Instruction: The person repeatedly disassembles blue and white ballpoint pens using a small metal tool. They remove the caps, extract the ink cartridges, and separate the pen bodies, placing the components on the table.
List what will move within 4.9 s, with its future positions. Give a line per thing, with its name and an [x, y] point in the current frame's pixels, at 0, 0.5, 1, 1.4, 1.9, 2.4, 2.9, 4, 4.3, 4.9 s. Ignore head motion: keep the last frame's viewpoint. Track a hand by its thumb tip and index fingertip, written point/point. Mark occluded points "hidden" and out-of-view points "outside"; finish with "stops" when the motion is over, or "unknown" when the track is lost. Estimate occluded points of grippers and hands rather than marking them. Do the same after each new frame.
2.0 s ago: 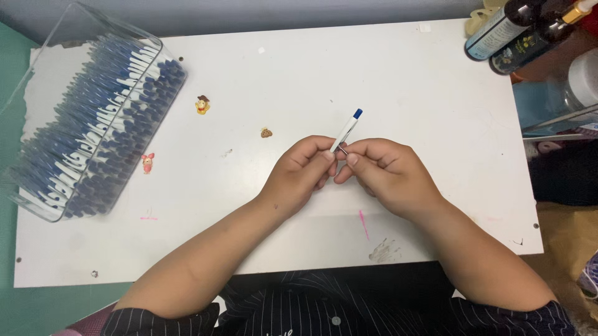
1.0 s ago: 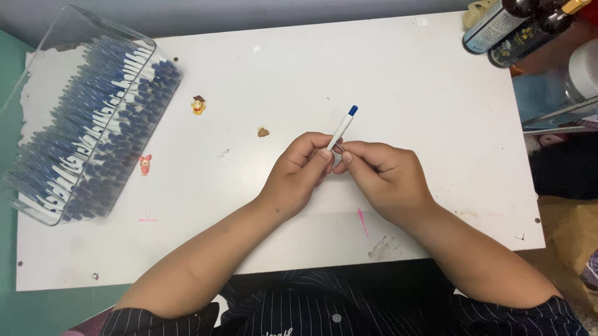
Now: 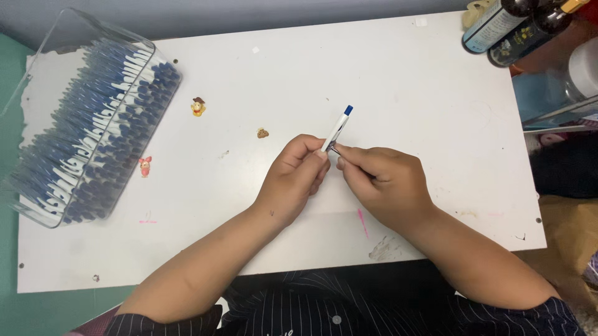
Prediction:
small metal tool: [335, 151] [337, 152] [337, 152] [337, 152] [336, 153] [338, 155] [340, 156] hidden hidden [344, 163]
white and clear pen body: [328, 144] [331, 146] [329, 145] [329, 146] [328, 146] [327, 149] [330, 149] [336, 160] [336, 163] [327, 154]
blue pen cap: [348, 110] [349, 114] [344, 111] [344, 112] [343, 113] [348, 117] [354, 119] [366, 127] [366, 130] [358, 119]
left hand: [321, 155]/[334, 153] [323, 153]/[334, 150] [321, 154]/[333, 152] [321, 155]/[332, 151] [317, 154]/[328, 152] [319, 158]/[325, 161] [321, 156]/[326, 159] [325, 164]/[333, 175] [326, 166]/[334, 176] [319, 159]/[325, 157]
right hand: [350, 161]/[338, 148] [346, 159]/[335, 150] [350, 161]/[339, 151] [350, 161]/[339, 152] [349, 162]/[341, 153] [348, 161]/[335, 154] [348, 162]/[336, 155] [354, 168]/[346, 161] [354, 172]/[344, 166] [352, 167]/[342, 161]

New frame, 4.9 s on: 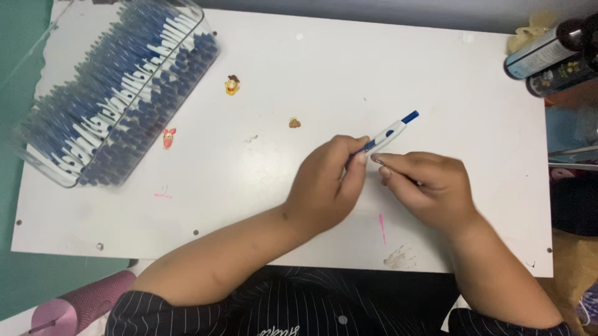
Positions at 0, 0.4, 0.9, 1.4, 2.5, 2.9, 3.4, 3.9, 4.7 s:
small metal tool: [377, 161] [442, 134] [435, 128] [425, 127] [391, 142] [418, 134] [414, 139] [371, 167] [357, 172]
white and clear pen body: [369, 148] [383, 157] [381, 170] [374, 161] [362, 148] [374, 162] [355, 194] [334, 183] [344, 180]
blue pen cap: [409, 118] [440, 140] [421, 149] [421, 132] [410, 123] [423, 138] [410, 151] [378, 125] [392, 131]
left hand: [361, 153]/[366, 152] [370, 162]/[382, 155] [374, 176]/[385, 175] [363, 168]/[398, 141] [354, 160]/[377, 112] [369, 169]/[385, 127] [375, 160]/[382, 174] [346, 135]/[358, 144] [353, 139]/[365, 148]
right hand: [385, 166]/[377, 158] [426, 140]/[418, 137] [418, 136]/[412, 141] [413, 135]/[403, 138] [395, 151]/[379, 146] [388, 140]/[389, 129] [389, 148]/[382, 148] [376, 183]/[365, 166] [366, 182]/[347, 182]

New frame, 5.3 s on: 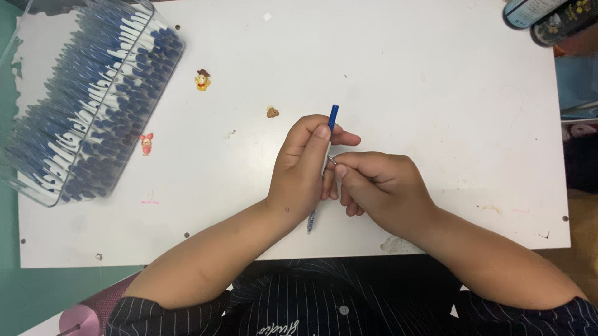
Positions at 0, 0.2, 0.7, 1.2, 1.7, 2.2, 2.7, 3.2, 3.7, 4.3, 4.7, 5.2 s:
small metal tool: [333, 161] [333, 161] [417, 113] [489, 22] [488, 15] [459, 49] hidden hidden hidden hidden hidden hidden
white and clear pen body: [324, 170] [324, 169] [302, 223] [316, 169] [312, 167] [315, 155] [316, 160] [336, 166] [366, 162] [332, 175] [349, 202] [402, 115]
blue pen cap: [333, 118] [336, 114] [373, 134] [465, 59] [467, 25] [470, 37] stops
blue ink cartridge: hidden hidden hidden hidden hidden hidden [316, 163] [335, 162] [358, 153] [307, 119] [301, 122] [296, 119]
left hand: [321, 128]/[337, 135] [323, 125]/[341, 130] [353, 141]/[365, 151] [334, 119]/[334, 144] [329, 124]/[340, 128] [324, 122]/[337, 103] [312, 118]/[320, 105] [313, 121]/[329, 118] [322, 123]/[333, 115] [294, 96]/[301, 80] [274, 87]/[279, 70] [274, 85]/[277, 71]
right hand: [342, 172]/[326, 172] [344, 171]/[328, 172] [391, 119]/[385, 121] [469, 31]/[476, 50] [458, 27]/[470, 34] [424, 55]/[426, 57] [330, 183]/[318, 161] [341, 185]/[328, 180] [368, 173]/[367, 166] [348, 192]/[337, 194] [366, 218]/[351, 221] [414, 135]/[403, 129]

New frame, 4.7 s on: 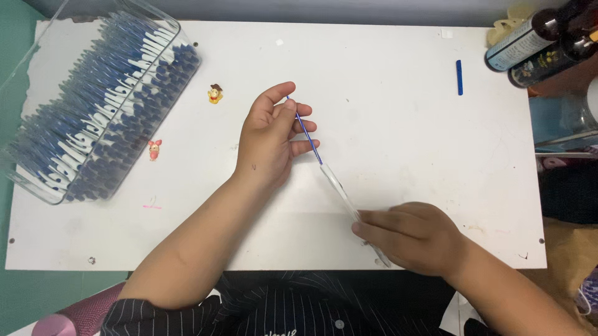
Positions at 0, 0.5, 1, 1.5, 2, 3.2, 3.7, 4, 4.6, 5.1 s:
small metal tool: hidden hidden hidden hidden [369, 178] [462, 70] [484, 70] [464, 67] [471, 64] [484, 67]
white and clear pen body: [354, 214] [401, 138] [400, 88] [398, 86] [398, 86] [398, 86] [413, 107] [415, 124] [451, 91] [467, 96]
blue ink cartridge: [309, 138] [304, 135] [310, 141] [319, 144] [326, 149] [422, 110] [429, 89] [429, 89] hidden hidden
small metal spring: hidden [316, 164] [321, 171] [332, 178] [340, 179] hidden [442, 81] hidden hidden hidden
left hand: [288, 105]/[292, 90] [287, 103]/[289, 91] [297, 111]/[300, 100] [302, 114]/[307, 100] [309, 119]/[314, 104] [411, 75]/[424, 70] [407, 56]/[392, 69] [417, 88]/[399, 70] [444, 82]/[434, 86] [441, 85]/[443, 86]
right hand: [367, 231]/[354, 232] [410, 157]/[401, 150] [412, 116]/[397, 100] [392, 137]/[389, 122] [349, 189]/[344, 190] [449, 87]/[451, 97] [455, 79]/[467, 94] [443, 78]/[450, 79] [453, 75]/[456, 79] [471, 81]/[465, 90]

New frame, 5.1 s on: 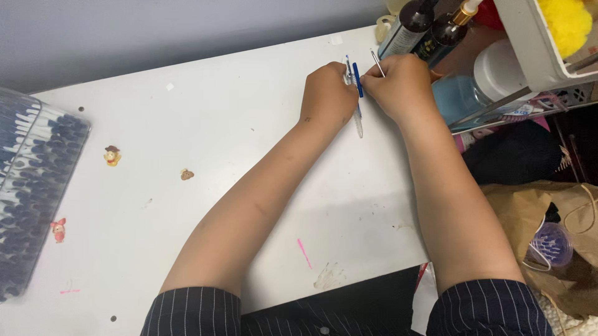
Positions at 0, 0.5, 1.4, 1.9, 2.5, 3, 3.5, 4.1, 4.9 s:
small metal tool: [377, 63] [423, 59] [368, 101] [299, 188] [271, 202] [263, 197] [262, 197] [267, 202] [266, 208]
white and clear pen body: [356, 101] [334, 103] stops
white and clear pen body: hidden hidden outside [185, 208] [238, 202] [253, 194] [254, 190] [255, 200] [252, 204]
blue pen cap: hidden hidden hidden [192, 139] [255, 149] [268, 149] [267, 147] [271, 156] [269, 157]
left hand: [341, 89]/[341, 91] [212, 93]/[202, 81] outside [163, 170]/[210, 159] [227, 210]/[255, 172] [242, 203]/[263, 168] [246, 200]/[258, 167] [245, 212]/[262, 177] [242, 214]/[255, 179]
right hand: [371, 79]/[368, 88] [399, 66]/[399, 74] [350, 106]/[351, 102] [299, 185]/[274, 191] [282, 215]/[254, 201] [275, 204]/[285, 235] [276, 207]/[282, 234] [275, 211]/[271, 215] [270, 219]/[266, 229]

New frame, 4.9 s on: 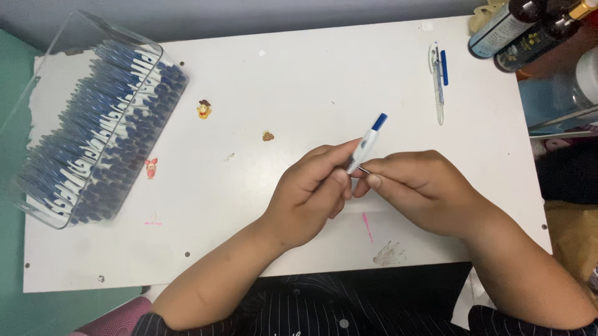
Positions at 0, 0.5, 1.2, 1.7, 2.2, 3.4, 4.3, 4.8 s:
small metal tool: [364, 171] [366, 161] hidden hidden [335, 190] [349, 189] [430, 36] [416, 43]
white and clear pen body: [353, 165] [338, 167] [317, 184] [297, 196] [308, 190] [299, 185] [316, 197] [315, 181]
blue pen cap: [379, 122] [357, 127] [296, 136] [283, 133] [316, 137] [306, 135] [420, 62] [409, 71]
left hand: [341, 173]/[360, 142] [333, 169]/[357, 125] [294, 141]/[310, 140] [278, 127]/[293, 132] [312, 141]/[322, 143] [295, 129]/[329, 159] [322, 177]/[350, 154] [330, 152]/[323, 127]
right hand: [370, 180]/[358, 192] [374, 171]/[352, 178] [324, 215]/[327, 208] [350, 207]/[325, 197] [330, 193]/[332, 209] [331, 192]/[332, 201] [419, 49]/[440, 65] [404, 60]/[411, 62]

